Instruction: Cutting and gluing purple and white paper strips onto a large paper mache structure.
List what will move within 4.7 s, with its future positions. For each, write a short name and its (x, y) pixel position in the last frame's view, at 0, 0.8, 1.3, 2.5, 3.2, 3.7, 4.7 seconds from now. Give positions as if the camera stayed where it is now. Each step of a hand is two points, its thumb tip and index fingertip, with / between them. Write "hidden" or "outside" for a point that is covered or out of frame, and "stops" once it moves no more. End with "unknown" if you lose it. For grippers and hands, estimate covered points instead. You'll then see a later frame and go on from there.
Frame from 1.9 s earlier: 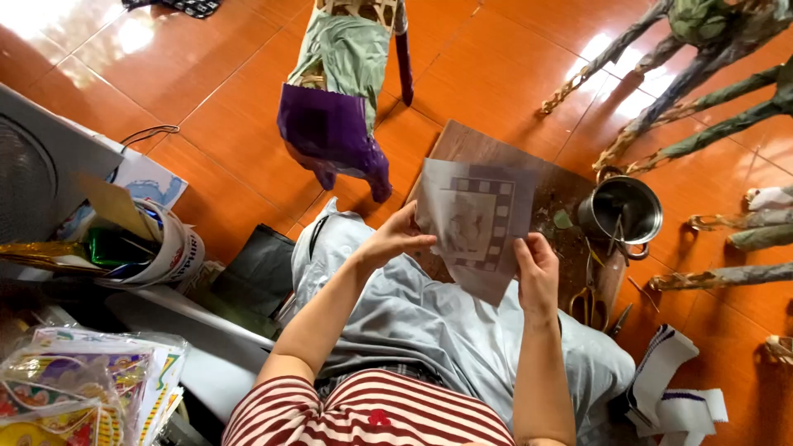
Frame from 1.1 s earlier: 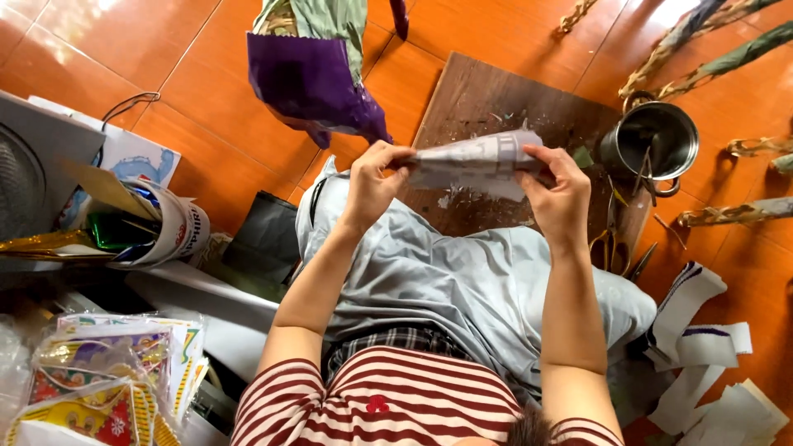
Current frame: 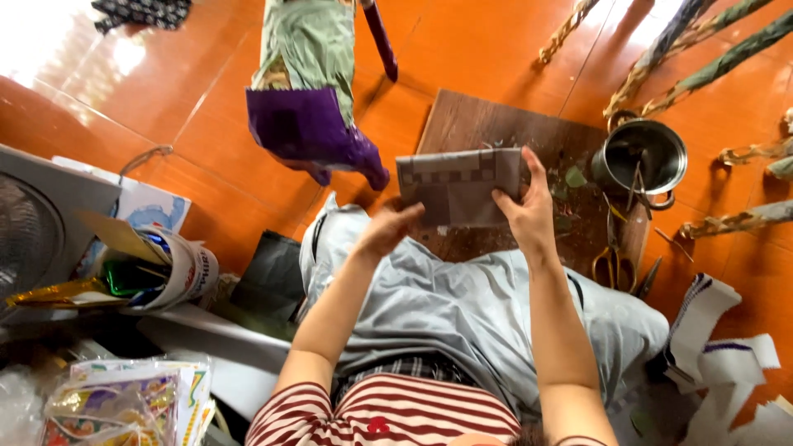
grey patterned paper sheet: (461, 187) (455, 209) (450, 217) (447, 174) (438, 141) (439, 146) (457, 191)
yellow-handled scissors: (612, 258) (631, 241) (623, 255) (505, 259) (461, 241) (454, 230) (471, 238)
left hand: (420, 207)/(421, 201) (429, 219)/(432, 215) (426, 224)/(428, 219) (423, 194)/(425, 187) (404, 173)/(403, 155) (405, 176)/(406, 158) (430, 208)/(435, 194)
right hand: (495, 191)/(526, 145) (619, 262)/(636, 247) (624, 256)/(646, 255) (490, 259)/(498, 238) (446, 249)/(448, 226) (445, 233)/(440, 224) (464, 235)/(453, 231)

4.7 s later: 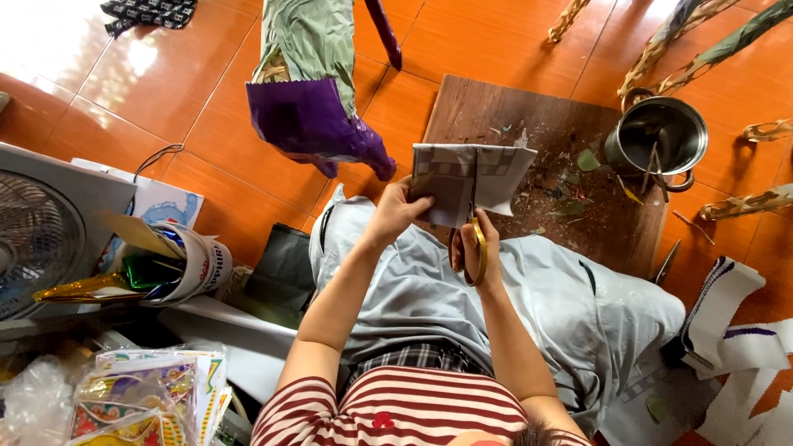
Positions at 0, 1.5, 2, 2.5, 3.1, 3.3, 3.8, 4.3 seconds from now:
grey patterned paper sheet: (461, 181) (439, 204) (405, 185) (404, 213) (415, 212) (416, 212) (417, 216) (427, 223)
yellow-handled scissors: (473, 229) (493, 225) (473, 235) (466, 249) (468, 249) stops
left hand: (432, 198)/(438, 185) (423, 192)/(426, 183) (386, 168)/(384, 146) (397, 195)/(404, 170) (407, 197)/(417, 183) (411, 196)/(419, 184) (414, 201)/(423, 190) (418, 211)/(429, 200)
right hand: (466, 226)/(457, 222) (483, 217)/(492, 196) (476, 255)/(452, 222) (493, 251)/(446, 254) (498, 245)/(448, 250) (504, 232)/(457, 250) (499, 231)/(459, 252) (492, 234)/(455, 250)

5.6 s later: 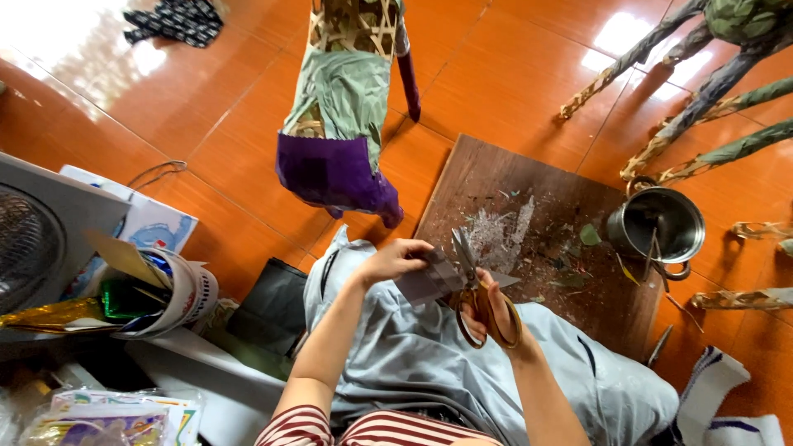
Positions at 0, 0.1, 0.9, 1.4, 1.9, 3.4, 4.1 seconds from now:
grey patterned paper sheet: (428, 278) (420, 277) (419, 286) (425, 247) (438, 219) (439, 234) (439, 234)
grey patterned paper half: (501, 279) (501, 279) (501, 279) (501, 279) (501, 279) (463, 287) (462, 286)
yellow-handled scissors: (477, 291) (482, 288) (488, 286) (493, 290) (489, 302) (439, 339) (522, 288)
left hand: (425, 268)/(437, 257) (415, 267)/(426, 256) (404, 265)/(410, 255) (411, 242)/(413, 225) (431, 220)/(425, 206) (452, 261)/(460, 258) (450, 256)/(458, 249)
right hand: (499, 284)/(463, 271) (503, 282)/(473, 265) (497, 287)/(476, 263) (502, 287)/(482, 261) (494, 300)/(480, 276) (431, 343)/(422, 311) (496, 291)/(510, 266)

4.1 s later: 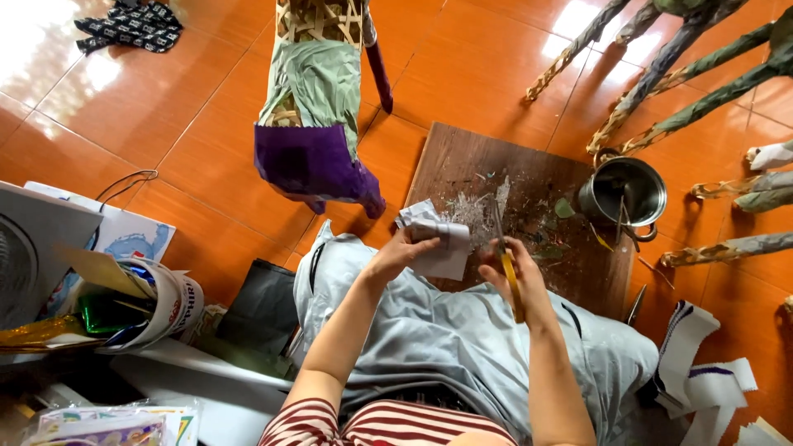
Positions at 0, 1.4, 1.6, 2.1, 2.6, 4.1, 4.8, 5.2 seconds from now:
grey patterned paper half: (441, 248) (400, 269) (410, 273) (415, 295) (406, 276) (408, 270) (418, 301) (421, 302)
yellow-handled scissors: (508, 263) (486, 298) (487, 300) (486, 303) (468, 300) (466, 305) (460, 309) (458, 304)
left hand: (436, 241)/(443, 234) (390, 225)/(393, 210) (403, 232)/(402, 220) (416, 259)/(420, 213) (413, 245)/(412, 241) (409, 244)/(409, 236) (426, 268)/(427, 264) (430, 284)/(429, 279)
right hand: (483, 269)/(494, 244) (506, 315)/(462, 289) (508, 309)/(464, 292) (509, 306)/(461, 301) (495, 301)/(444, 300) (494, 304)/(450, 314) (483, 293)/(434, 298) (474, 290)/(435, 283)

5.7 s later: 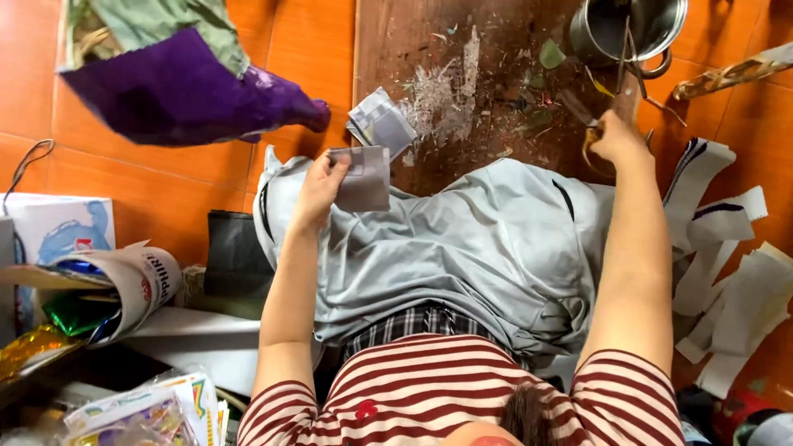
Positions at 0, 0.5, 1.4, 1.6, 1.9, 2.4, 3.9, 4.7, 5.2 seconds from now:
grey patterned paper sheet: (382, 121) (382, 121) (382, 124) (380, 128) (383, 131) (440, 147) (376, 127) (403, 123) (401, 124)
grey patterned paper half: (361, 178) (420, 128) (540, 93) stops
wooden glue brush: (624, 52) (624, 52) (624, 52) (624, 52) (624, 52) (624, 52) (642, 45) (457, 127) (420, 142)
left hand: (348, 158)/(356, 159) (405, 121)/(411, 125) (363, 127)/(351, 120) (362, 128)/(350, 125) (369, 120)/(361, 118) (433, 131)/(427, 119) (380, 146)/(376, 134) (393, 132)/(375, 110) (399, 138)/(386, 135)
right hand: (587, 147)/(601, 124) (429, 163)/(436, 135) (502, 105)/(503, 85) (481, 122)/(479, 101) (461, 161)/(455, 139) (462, 134)/(459, 127) (662, 74)/(662, 65) (485, 176)/(481, 164) (457, 183)/(444, 164)

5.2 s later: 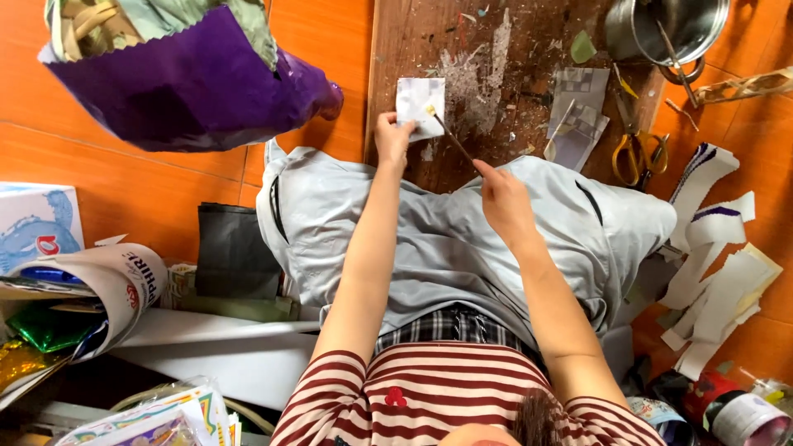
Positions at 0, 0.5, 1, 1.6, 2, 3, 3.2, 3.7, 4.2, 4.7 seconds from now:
wooden glue brush: (454, 138) (428, 145) (454, 157) (458, 163) (460, 109) (432, 118) (442, 145) (465, 122) (469, 139) (681, 43)
left hand: (415, 121)/(401, 116) (384, 111)/(415, 122) (402, 126)/(410, 126) (404, 129)/(410, 128) (403, 129)/(405, 129) (403, 135)/(402, 133) (403, 136)/(402, 134) (400, 136)/(400, 134) (400, 137)/(402, 136) (408, 137)/(410, 139)
right hand: (487, 183)/(475, 162) (463, 189)/(447, 170) (482, 198)/(473, 180) (488, 211)/(477, 187) (485, 165)/(478, 135) (458, 173)/(448, 146) (474, 194)/(462, 164) (489, 178)/(481, 146) (500, 182)/(486, 160) (673, 67)/(658, 60)

